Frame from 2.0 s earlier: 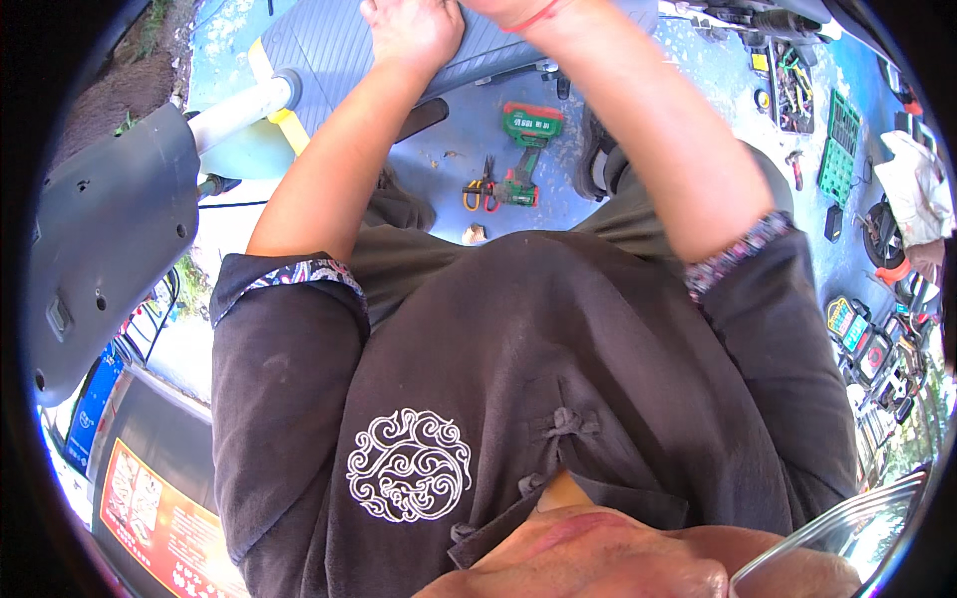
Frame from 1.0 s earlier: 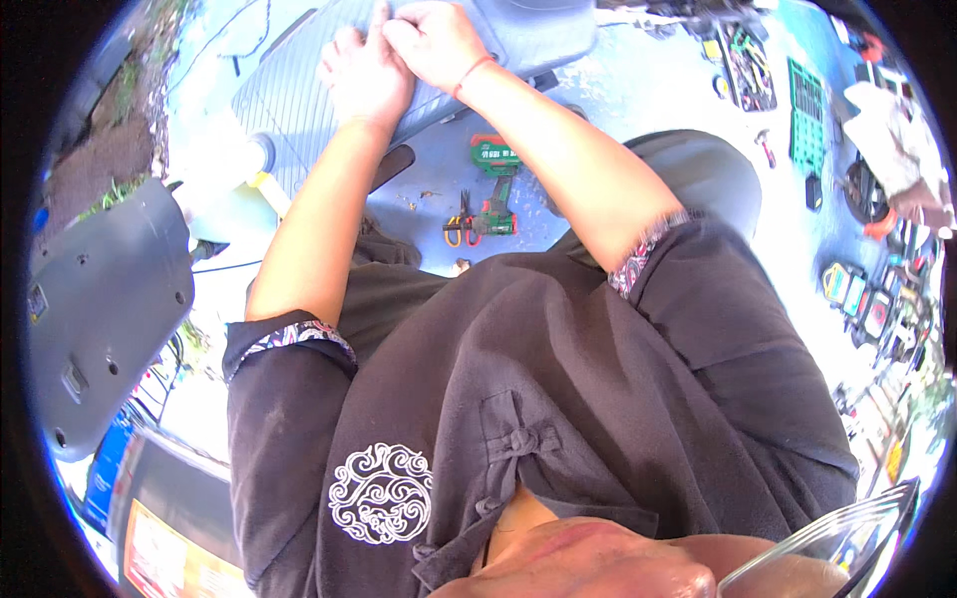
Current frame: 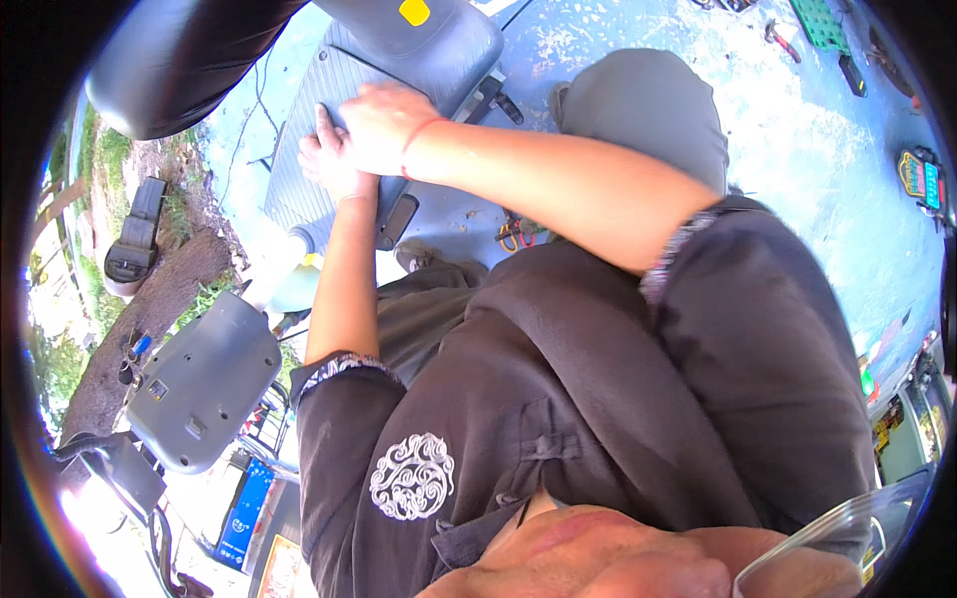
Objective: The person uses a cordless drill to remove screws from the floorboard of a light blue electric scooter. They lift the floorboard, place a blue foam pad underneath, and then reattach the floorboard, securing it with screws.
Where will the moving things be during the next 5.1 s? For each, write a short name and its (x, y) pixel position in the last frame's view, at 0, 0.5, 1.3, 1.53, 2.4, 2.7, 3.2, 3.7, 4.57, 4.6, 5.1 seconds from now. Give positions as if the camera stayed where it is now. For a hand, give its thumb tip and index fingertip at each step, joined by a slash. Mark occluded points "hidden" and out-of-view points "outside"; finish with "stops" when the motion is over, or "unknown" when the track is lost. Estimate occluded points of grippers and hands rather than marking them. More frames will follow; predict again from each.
grey ribbed scooter floorboard panel: (329, 127) (357, 104) (339, 133) (327, 145) (299, 203) (285, 219) (284, 239) (270, 258) (260, 262) (256, 265) (250, 284)
left hand: (347, 128)/(322, 110) (361, 68)/(291, 86) (313, 86)/(269, 87) (298, 91)/(260, 93) (269, 104)/(236, 102) (253, 117)/(226, 116) (257, 115)/(217, 123) (235, 133)/(214, 126) (226, 140)/(207, 133) (225, 142)/(208, 133) (214, 163)/(193, 147)
right hand: (351, 139)/(361, 126) (361, 169)/(371, 150) (393, 205)/(400, 193) (409, 122)/(409, 116) (437, 93)/(441, 88) (428, 92)/(423, 86) (429, 95)/(421, 92) (412, 94)/(392, 89) (327, 84)/(297, 92) (334, 80)/(307, 86) (433, 83)/(413, 94)

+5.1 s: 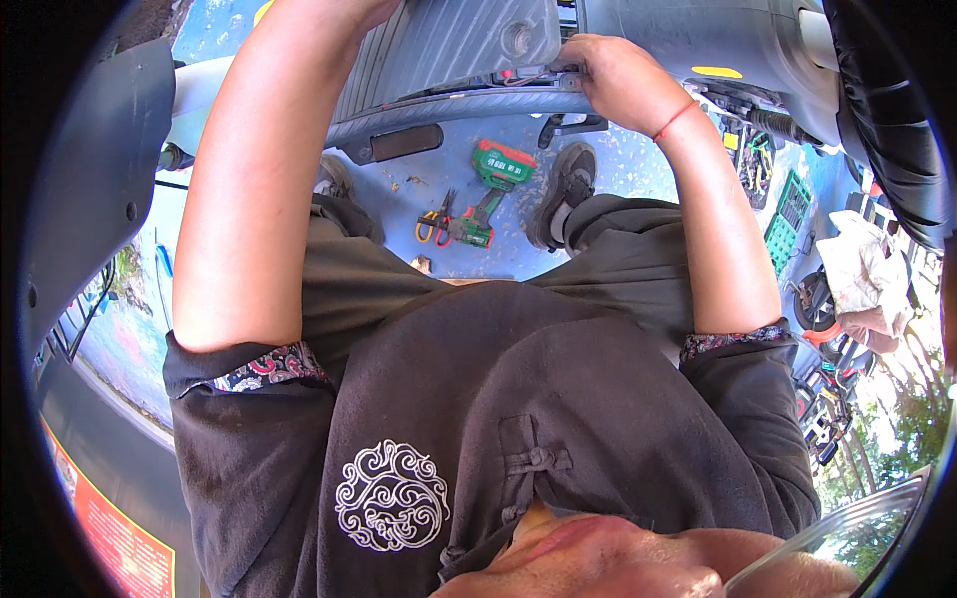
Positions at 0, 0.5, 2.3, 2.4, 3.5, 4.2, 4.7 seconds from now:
grey ribbed scooter floorboard panel: (456, 39) (451, 34) (447, 39) (448, 42) hidden (216, 127) (216, 127)
right hand: (587, 75)/(558, 61) (591, 75)/(556, 64) (582, 83)/(558, 69) (583, 83)/(559, 68) (570, 52)/(555, 41) (585, 60)/(570, 52) (581, 72)/(559, 58)

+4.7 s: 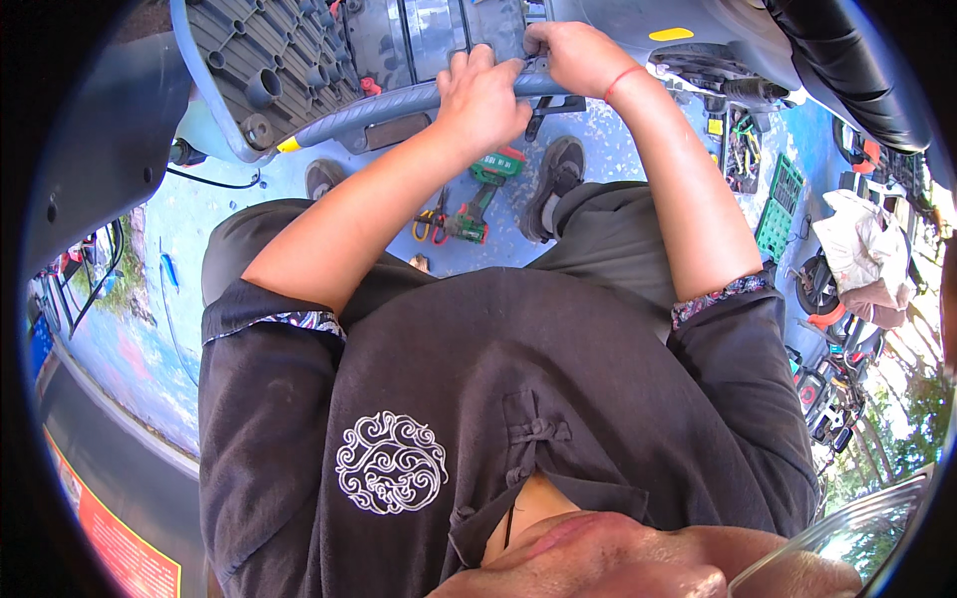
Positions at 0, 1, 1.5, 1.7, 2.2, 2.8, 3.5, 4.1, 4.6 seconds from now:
grey ribbed scooter floorboard panel: (266, 63) (266, 63) (266, 63) (266, 63) (266, 63) (266, 63) (266, 63) (239, 71) (284, 12)
blue foam pad: hidden (490, 1) (490, 1) hidden hidden hidden outside (498, 223) (498, 223)
left hand: (520, 106)/(516, 68) (520, 92)/(515, 66) (522, 94)/(521, 73) (521, 95)/(521, 73) (517, 92)/(524, 67) (513, 96)/(528, 77) (506, 119)/(495, 93) (151, 65)/(139, 55) (243, 6)/outside
right hand: (556, 59)/(534, 49) (557, 64)/(534, 58) (556, 62)/(538, 58) (557, 60)/(541, 59) (549, 58)/(537, 56) (554, 59)/(545, 56) outside (416, 239)/(410, 201) (328, 64)/outside

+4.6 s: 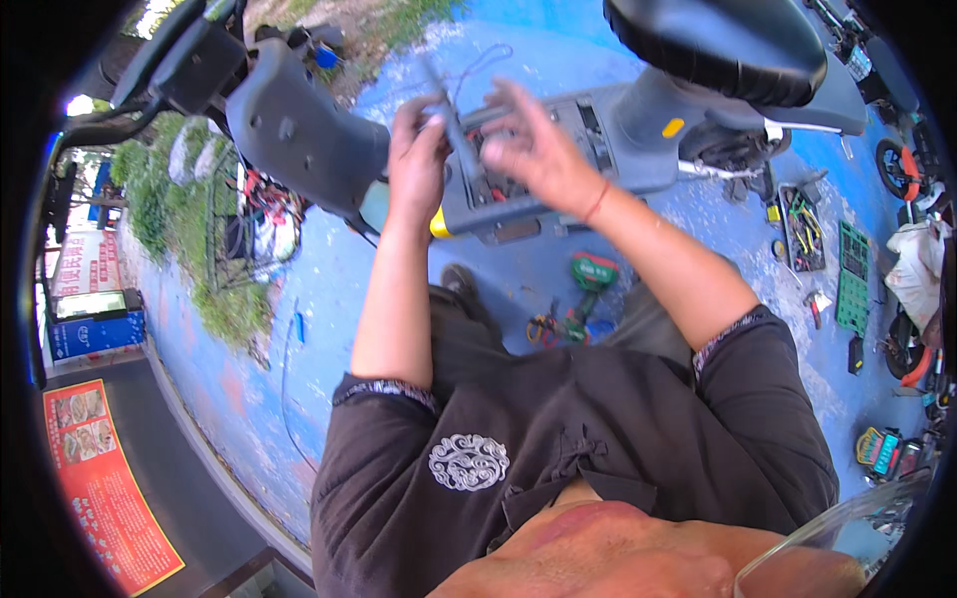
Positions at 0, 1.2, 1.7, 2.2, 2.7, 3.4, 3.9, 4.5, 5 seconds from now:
grey ribbed scooter floorboard panel: (453, 132) (540, 138) (542, 147) (534, 149) (527, 180) (523, 153) (531, 145) (536, 153) (536, 153)
left hand: (438, 120)/(434, 97) (540, 185)/(543, 145) (534, 191)/(544, 159) (532, 193)/(535, 161) (523, 194)/(529, 162) (527, 196)/(529, 166) (519, 198)/(523, 168) (513, 188)/(514, 158) (502, 177)/(503, 180)
right hand: (489, 156)/(501, 91) (608, 107)/(613, 83) (611, 127)/(618, 106) (549, 134)/(567, 100) (558, 141)/(566, 110) (539, 132)/(561, 95) (550, 136)/(580, 101) (541, 276)/(541, 256) (792, 297)/(787, 291)

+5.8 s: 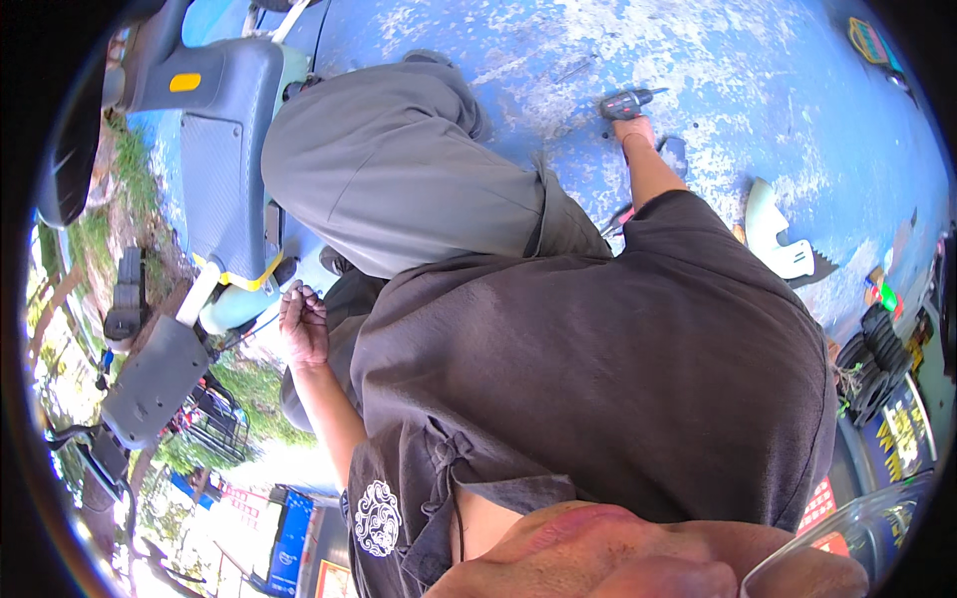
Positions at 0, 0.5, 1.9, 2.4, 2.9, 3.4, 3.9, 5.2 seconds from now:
black and red cordless drill: (625, 108) (631, 69) (166, 237) (164, 152) (169, 143) (172, 156) (183, 147) (566, 144)
left hand: (294, 291)/(296, 282) (238, 246)/(239, 229) (227, 170)/(237, 154) (265, 123)/(257, 101) (254, 127)/(231, 106) (255, 136)/(231, 111) (254, 134)/(237, 113) (286, 188)/(242, 169)
right hand: (618, 124)/(633, 126) (576, 89)/(582, 63) (253, 155)/(239, 127) (221, 106)/(229, 87) (219, 113)/(232, 92) (203, 123)/(213, 102) (208, 119)/(219, 97) (584, 176)/(582, 149)

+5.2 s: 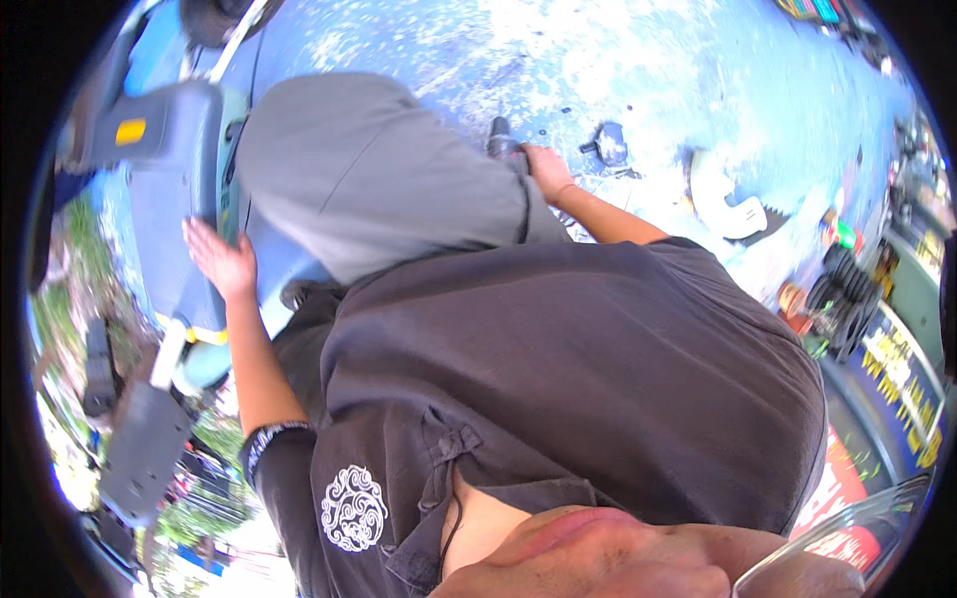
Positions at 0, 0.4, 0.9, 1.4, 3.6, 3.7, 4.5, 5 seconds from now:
black and red cordless drill: (505, 147) (494, 168) (493, 180) stops
left hand: (237, 231)/(192, 218) (214, 227)/(185, 220) (197, 236)/(187, 227) (201, 239)/(184, 228) (222, 210)/(210, 204) (225, 206)/(213, 199) (182, 199)/(155, 205) (179, 206)/(154, 210)
right hand: (528, 175)/(522, 148) (511, 188)/(507, 166) (520, 198)/(516, 178) (596, 148)/(604, 140) (508, 155)/(511, 153) (507, 154)/(511, 152) outside outside

